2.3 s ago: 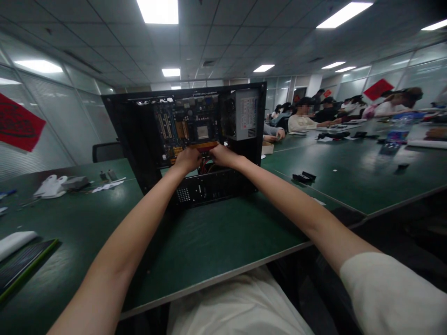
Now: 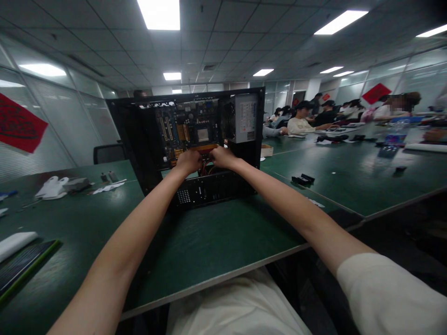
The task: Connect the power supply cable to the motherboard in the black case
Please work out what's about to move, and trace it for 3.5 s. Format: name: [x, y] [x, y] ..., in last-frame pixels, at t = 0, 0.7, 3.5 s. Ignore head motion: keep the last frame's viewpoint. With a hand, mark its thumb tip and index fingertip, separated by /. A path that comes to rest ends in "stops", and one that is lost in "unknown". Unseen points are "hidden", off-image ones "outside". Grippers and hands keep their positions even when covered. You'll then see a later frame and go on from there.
black computer case: [192, 147] [192, 147] [159, 170]
right hand: [214, 160]/[211, 161] [210, 158]/[210, 160] [128, 219]/[133, 217]

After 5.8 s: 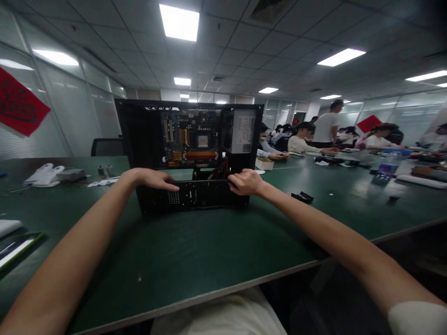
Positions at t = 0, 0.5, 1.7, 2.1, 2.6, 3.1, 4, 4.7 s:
multicolored power supply cable: [219, 171] [219, 171] [213, 173] [209, 167] [202, 160] [218, 161] [212, 164] [207, 157]
left hand: [178, 190]/[175, 187] [186, 148]/[173, 160] [184, 155]/[165, 167] [191, 166]/[190, 170] [191, 163]/[194, 150] [207, 169]/[216, 150] [211, 160]/[214, 150] [202, 157]/[213, 141]
right hand: [229, 183]/[233, 181] [231, 182]/[234, 181] [207, 177]/[209, 181] unknown

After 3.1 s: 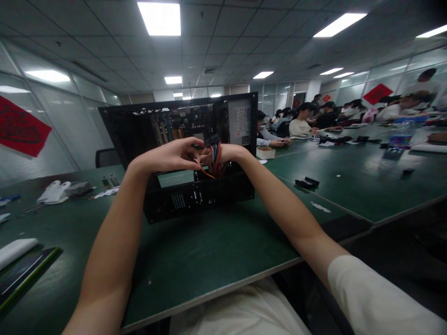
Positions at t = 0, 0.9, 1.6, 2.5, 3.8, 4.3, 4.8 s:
multicolored power supply cable: [214, 158] [208, 162] [202, 155] [197, 161] [201, 169] stops
left hand: [202, 169]/[210, 148] [205, 159]/[208, 148] [196, 157]/[205, 138] [193, 151]/[197, 150] [196, 166]/[197, 167] stops
right hand: [196, 163]/[205, 165] [205, 156]/[204, 160] [198, 137]/[192, 135] [205, 148]/[199, 150] [209, 164]/[208, 164] stops

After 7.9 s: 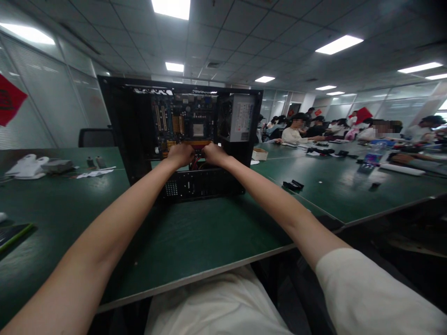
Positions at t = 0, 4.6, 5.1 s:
black computer case: [184, 141] [190, 144] [195, 145]
left hand: [193, 155]/[192, 156] [183, 175]/[185, 175] [177, 187]/[182, 184]
right hand: [207, 157]/[203, 157] [233, 172]/[233, 171] [234, 170]/[241, 173]

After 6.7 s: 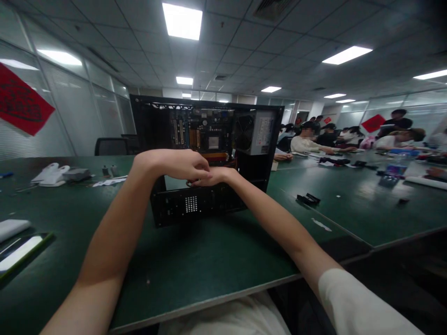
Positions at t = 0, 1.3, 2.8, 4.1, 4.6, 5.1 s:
multicolored power supply cable: [197, 182] [231, 164] [230, 161] [228, 158] [228, 156] [218, 151]
left hand: [209, 177]/[207, 179] [217, 162]/[227, 146] [217, 155]/[224, 138] [212, 147]/[223, 128] [213, 144]/[216, 130] [207, 140]/[205, 133]
right hand: [194, 186]/[192, 185] [213, 166]/[231, 173] [211, 154]/[223, 155] [214, 143]/[213, 135] [212, 139]/[211, 130] [217, 134]/[201, 129]

